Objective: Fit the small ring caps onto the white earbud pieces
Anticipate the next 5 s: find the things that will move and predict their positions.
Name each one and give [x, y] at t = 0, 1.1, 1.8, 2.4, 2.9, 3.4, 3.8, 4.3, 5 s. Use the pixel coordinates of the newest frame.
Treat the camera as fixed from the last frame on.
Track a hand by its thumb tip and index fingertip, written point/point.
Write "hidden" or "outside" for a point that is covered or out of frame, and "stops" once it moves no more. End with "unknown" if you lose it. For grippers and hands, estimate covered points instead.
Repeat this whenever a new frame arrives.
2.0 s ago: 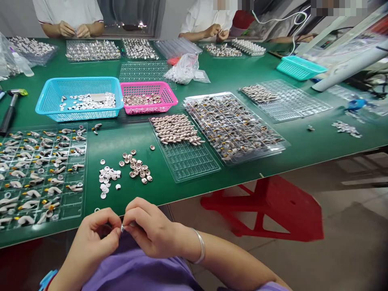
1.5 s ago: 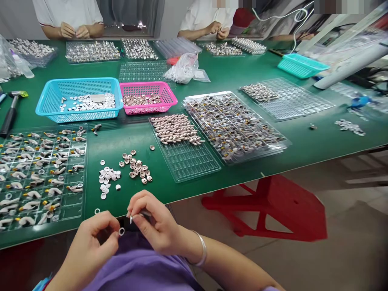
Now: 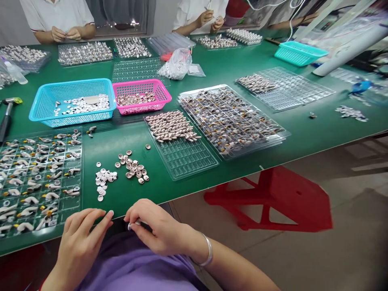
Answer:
white earbud piece: [131, 226] [128, 224] [128, 225] [129, 228] [128, 233] [133, 229] [153, 206] [164, 195] [152, 196]
small white ring: hidden [121, 227] [120, 227] [122, 232] [120, 233] [125, 228] [146, 206] [156, 194] [144, 197]
left hand: [103, 222]/[114, 213] [123, 233]/[123, 224] [117, 234]/[116, 219] [116, 240]/[108, 223] [116, 230]/[102, 208] [120, 228]/[112, 209] [134, 201]/[135, 203] [130, 173]/[131, 173] [129, 181]/[131, 179]
right hand: [134, 226]/[133, 230] [125, 225]/[127, 229] [125, 228]/[128, 231] [123, 233]/[127, 232] [125, 241]/[123, 233] [128, 238]/[128, 231] [148, 205]/[148, 207] [155, 195]/[159, 195] [147, 197]/[149, 198]

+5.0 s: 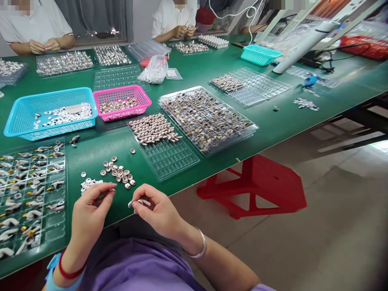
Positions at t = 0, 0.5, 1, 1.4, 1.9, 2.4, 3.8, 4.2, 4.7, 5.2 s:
white earbud piece: [137, 203] [127, 221] [124, 223] [128, 219] [127, 220] [127, 221] [127, 217] [122, 220] [125, 226] [118, 225]
small white ring: [130, 205] [121, 223] [117, 223] [118, 221] [118, 220] [117, 223] hidden [115, 223] [117, 228] [112, 221]
left hand: [114, 191]/[116, 188] [119, 220]/[118, 208] [122, 229]/[118, 214] [119, 228]/[115, 215] [117, 230]/[115, 218] [115, 231]/[114, 220] [113, 232]/[117, 225] [116, 227]/[115, 219] [117, 232]/[118, 224] [113, 224]/[114, 216]
right hand: [132, 205]/[134, 205] [126, 225]/[124, 225] [123, 228]/[122, 227] [124, 222]/[126, 226] [125, 221]/[125, 226] [124, 223]/[125, 227] [112, 230]/[120, 223] [112, 225]/[117, 225] [119, 228]/[121, 227] [124, 237]/[117, 226]

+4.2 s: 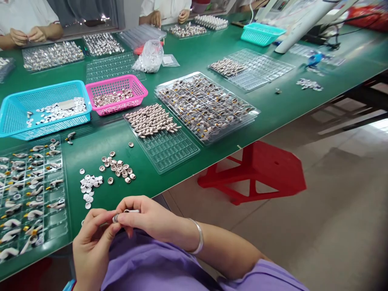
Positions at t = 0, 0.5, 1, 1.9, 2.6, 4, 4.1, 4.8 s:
white earbud piece: [122, 215] [125, 221] [119, 221] [120, 220] [124, 224] [125, 231] [124, 234] [124, 241]
left hand: [117, 222]/[115, 215] [118, 227]/[119, 220] [114, 220]/[114, 212] [113, 224]/[112, 223] [116, 235]/[115, 231] [119, 239]/[116, 239] [117, 237]/[113, 238] [122, 236]/[117, 222]
right hand: [112, 222]/[117, 221] [119, 224]/[121, 223] [124, 233]/[117, 222] [124, 233]/[122, 216] [123, 236]/[126, 220] [119, 240]/[115, 227] [120, 240]/[117, 227] [121, 244]/[117, 234]

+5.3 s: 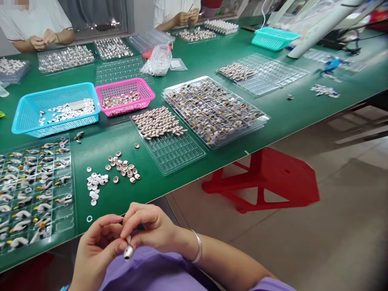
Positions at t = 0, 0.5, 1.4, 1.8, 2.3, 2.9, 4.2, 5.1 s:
white earbud piece: [129, 251] [121, 234] [121, 231] [124, 228] [123, 228] [121, 231] [123, 233] [122, 229]
left hand: [129, 241]/[121, 221] [118, 232]/[115, 218] [119, 234]/[117, 231] [119, 237]/[120, 229] [121, 235]/[120, 225] [118, 238]/[118, 226] [122, 237]/[117, 229] [121, 230]/[120, 227]
right hand: [127, 253]/[123, 242] [121, 238]/[126, 232] [122, 235]/[123, 237] [123, 237]/[126, 233] [126, 232]/[123, 231] [122, 239]/[123, 228] [121, 238]/[124, 233] [126, 235]/[124, 241]

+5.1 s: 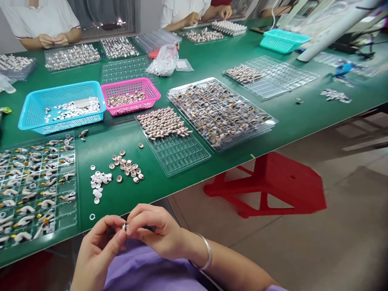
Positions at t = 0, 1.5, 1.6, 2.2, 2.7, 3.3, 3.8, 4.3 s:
white earbud piece: [125, 228] [127, 234] [126, 235] [126, 233] [126, 235] [129, 236] stops
left hand: [125, 229]/[123, 225] [124, 242]/[122, 232] [124, 243]/[123, 233] [124, 243]/[125, 233] [123, 243]/[123, 230] [122, 249]/[130, 239] [124, 248]/[129, 242] [123, 247]/[130, 238]

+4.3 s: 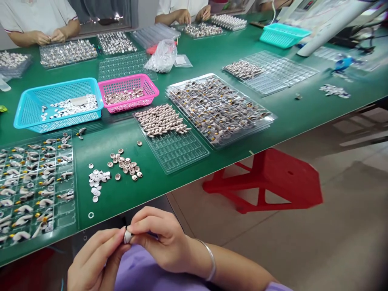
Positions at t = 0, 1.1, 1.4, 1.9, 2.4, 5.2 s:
white earbud piece: [128, 236] [129, 239] [130, 240] [132, 245] [135, 246] [63, 179]
left hand: [121, 245]/[128, 236] [120, 244]/[128, 245] [123, 241]/[130, 249] [129, 245]/[131, 258] [133, 246]/[137, 254] [61, 183]/[64, 184]
right hand: [131, 238]/[128, 240] [133, 241]/[133, 246] [132, 242]/[136, 248] [136, 248]/[136, 252] [141, 240]/[140, 255] unknown

